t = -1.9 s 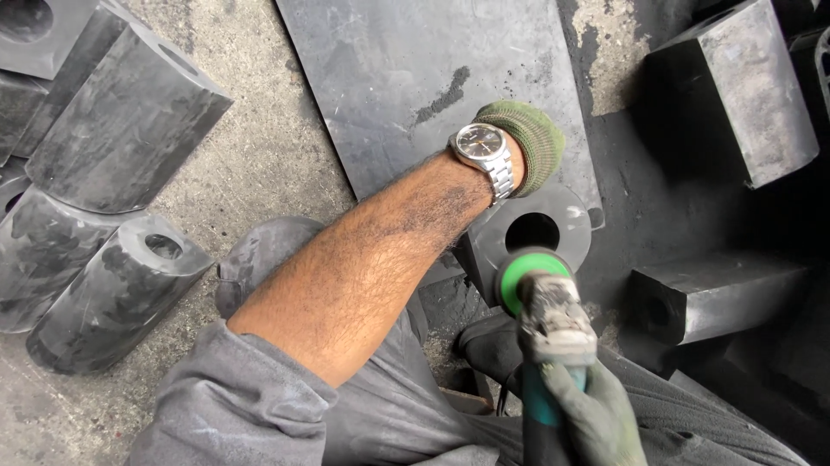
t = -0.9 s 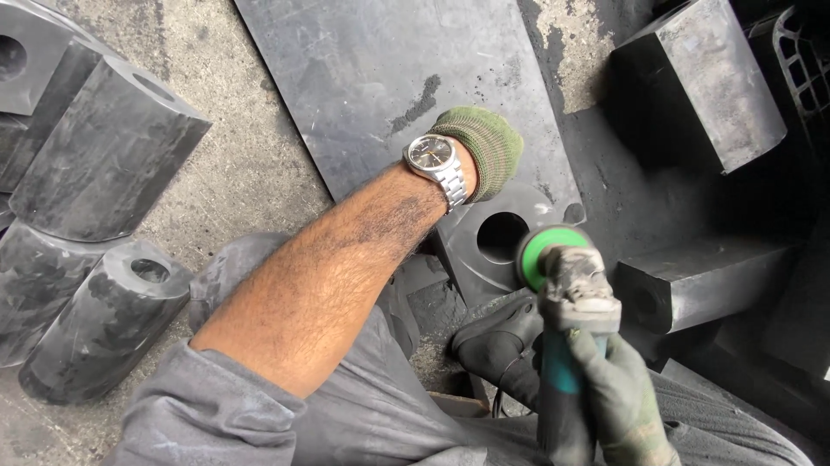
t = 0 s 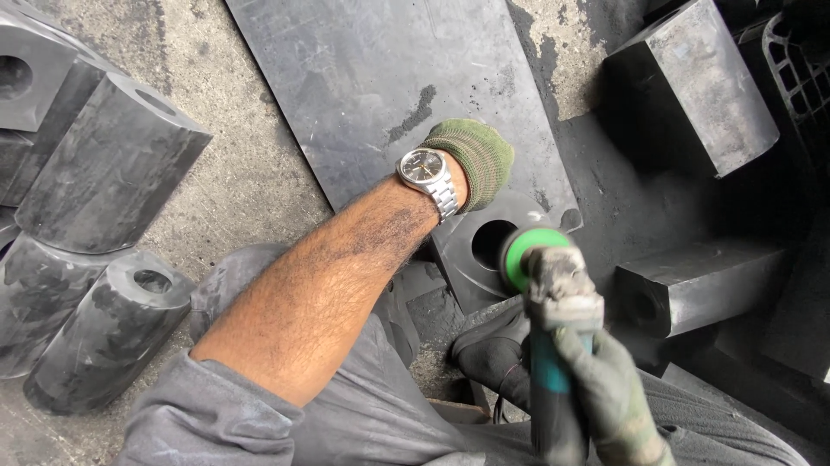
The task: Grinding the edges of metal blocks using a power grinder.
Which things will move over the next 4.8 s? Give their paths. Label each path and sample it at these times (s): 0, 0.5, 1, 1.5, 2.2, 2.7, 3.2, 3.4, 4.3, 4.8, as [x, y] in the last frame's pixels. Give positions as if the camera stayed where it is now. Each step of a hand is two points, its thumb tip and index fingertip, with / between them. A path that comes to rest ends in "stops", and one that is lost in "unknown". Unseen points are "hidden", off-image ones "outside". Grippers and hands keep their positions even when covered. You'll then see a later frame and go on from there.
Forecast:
teal angle grinder with green disc: [562, 313] [558, 319] [552, 338] [557, 342] [575, 318] [583, 336] [591, 352] [594, 358] [573, 312] [517, 285]
dark D-shaped block with a bore hole: [490, 246] [484, 245] [481, 242] [482, 242] [484, 241] [487, 253] [508, 254] [501, 256] [487, 261] [473, 238]
left hand: [482, 175]/[479, 173] [475, 175]/[473, 175] [468, 179]/[465, 175] [469, 174]/[468, 169] [473, 174]/[470, 170] [507, 231]/[539, 223] [509, 231]/[468, 222] [496, 239]/[461, 219] [430, 237]/[428, 212] [422, 181]/[419, 145]
right hand: [566, 335]/[550, 332] [563, 334]/[545, 343] [553, 365]/[541, 349] [560, 371]/[548, 358] [580, 334]/[551, 342] unknown

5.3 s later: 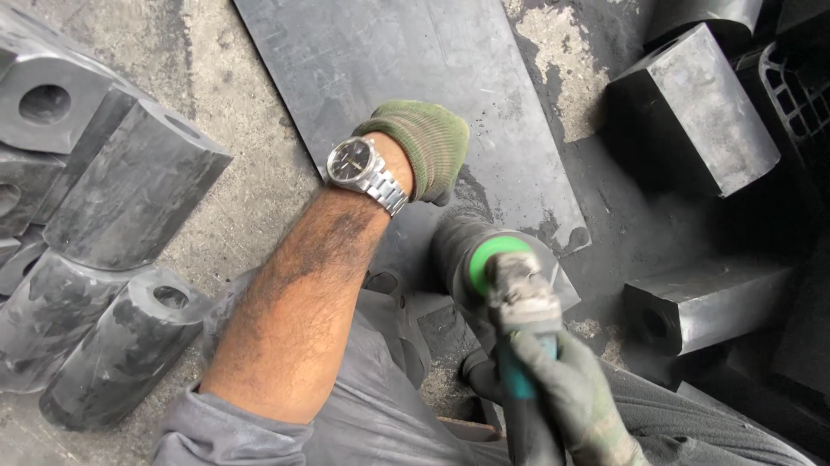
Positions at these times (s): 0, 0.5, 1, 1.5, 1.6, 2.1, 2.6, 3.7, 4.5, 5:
teal angle grinder with green disc: [524, 315] [514, 325] [546, 314] [537, 323] [507, 343] [495, 338] [505, 320] [609, 363] [565, 403] [554, 373]
left hand: [434, 193]/[429, 165] [434, 178]/[435, 160] [438, 181]/[439, 164] [438, 177]/[440, 160] [440, 180]/[441, 161] [443, 182]/[445, 161] [442, 177]/[439, 161] [469, 218]/[452, 186] [516, 240]/[546, 237] [478, 222]/[474, 205]
right hand: [515, 341]/[509, 333] [507, 358]/[501, 340] [544, 336]/[528, 338] [541, 343]/[534, 345] [517, 364]/[518, 346] [498, 360]/[504, 343] [503, 346]/[497, 338] [628, 386]/[581, 363] [568, 436]/[561, 407] [548, 410]/[537, 386]

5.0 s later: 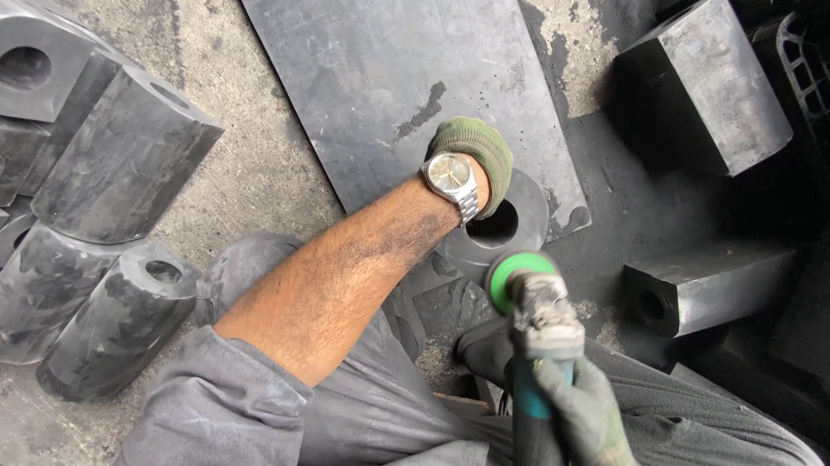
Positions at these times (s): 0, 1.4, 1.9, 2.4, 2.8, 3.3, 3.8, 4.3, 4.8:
teal angle grinder with green disc: [545, 337] [572, 373] [553, 368] [535, 349] [514, 327] [523, 322] [530, 301] [523, 300] [627, 313]
dark D-shaped block with a bore hole: [493, 230] [486, 242] [500, 252] [509, 243] [517, 238] [517, 237] [510, 231] [505, 230] [478, 232]
left hand: [473, 188]/[470, 172] [496, 218]/[539, 198] [508, 220]/[522, 197] [505, 166]/[507, 161] [508, 166]/[513, 160] [509, 164]/[511, 159] [505, 167]/[505, 164] [499, 154]/[498, 153] [546, 360]/[474, 340]
right hand: [538, 370]/[528, 350] [564, 412]/[554, 379] [551, 412]/[546, 378] [536, 388]/[530, 362] [516, 366]/[514, 344] [519, 355]/[515, 335] [532, 334]/[524, 320] [538, 326]/[528, 318] [658, 353]/[603, 308]

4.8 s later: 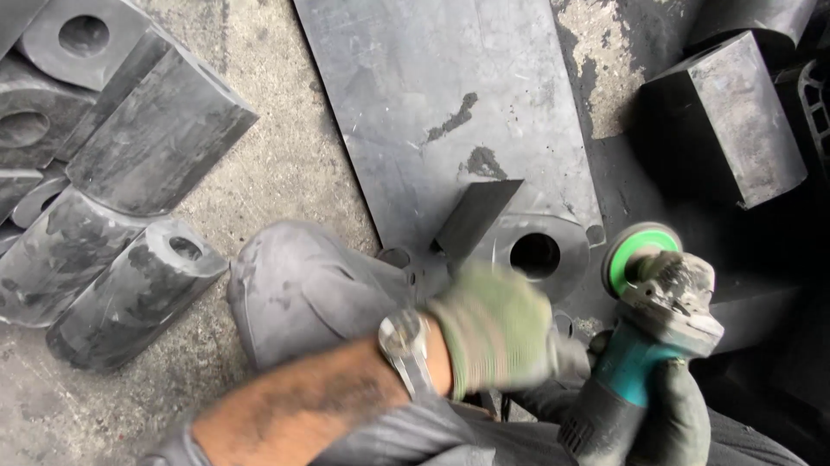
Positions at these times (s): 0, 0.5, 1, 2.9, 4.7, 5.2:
teal angle grinder with green disc: [652, 330] [590, 320] [558, 304] [555, 352] [551, 331] [554, 332]
left hand: [578, 367]/[503, 343] outside/[566, 410] [564, 414]/[547, 387] unknown
right hand: [684, 369]/[627, 325] [583, 352]/[580, 338] [543, 341]/[542, 322] [539, 398]/[586, 333] [531, 373]/[576, 303] [532, 367]/[580, 307]

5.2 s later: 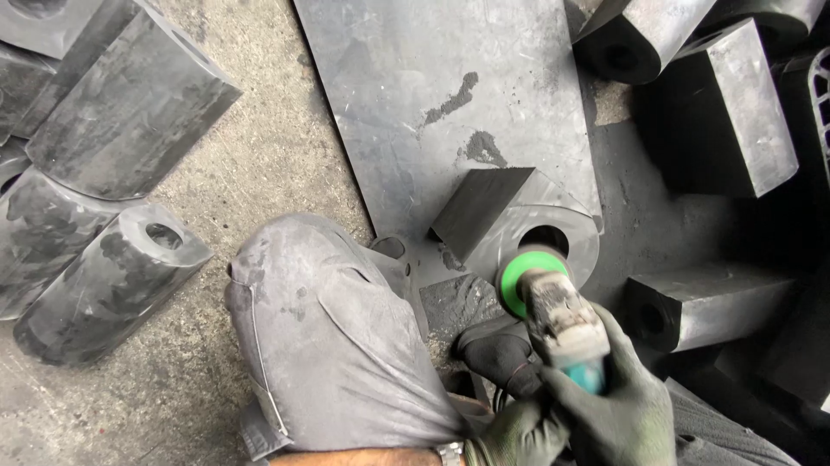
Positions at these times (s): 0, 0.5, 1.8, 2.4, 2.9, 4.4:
teal angle grinder with green disc: [565, 330] [552, 323] [534, 311] [564, 278] [525, 310] [549, 288]
right hand: [543, 367]/[593, 303] [535, 367]/[585, 292] [527, 351]/[570, 280] [543, 332]/[590, 265] [524, 351]/[562, 272] [530, 347]/[572, 269]

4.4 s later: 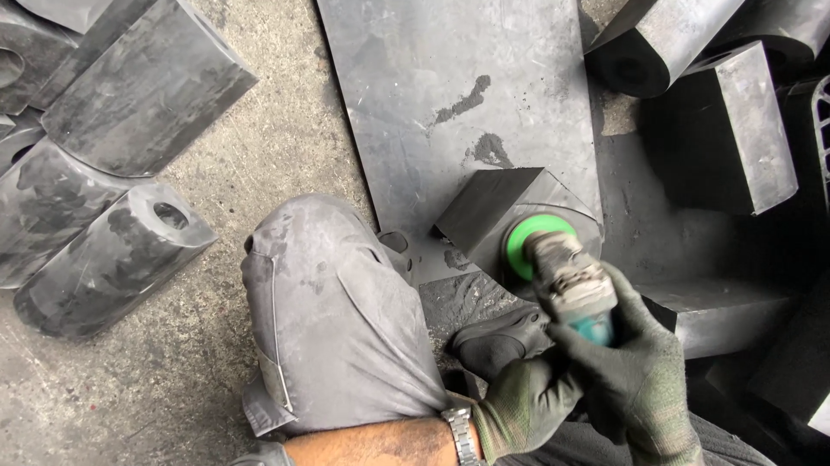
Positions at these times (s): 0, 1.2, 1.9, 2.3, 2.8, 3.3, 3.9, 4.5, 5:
teal angle grinder with green disc: [571, 285] [568, 286] [562, 299] [578, 286] [579, 273] [583, 256] [670, 290] [565, 303] [607, 303]
left hand: [573, 382]/[564, 388] [580, 367]/[579, 377] [594, 390]/[578, 396] [564, 361]/[576, 356] [583, 374]/[580, 379] [579, 374]/[581, 378] [635, 412]/[623, 381] unknown
right hand: [549, 341]/[594, 269] [561, 331]/[600, 257] [560, 342]/[596, 263] [568, 341]/[605, 263] [560, 327]/[596, 254] [560, 315]/[600, 248] [634, 312]/[667, 270] [544, 360]/[607, 280] [569, 355]/[634, 305]

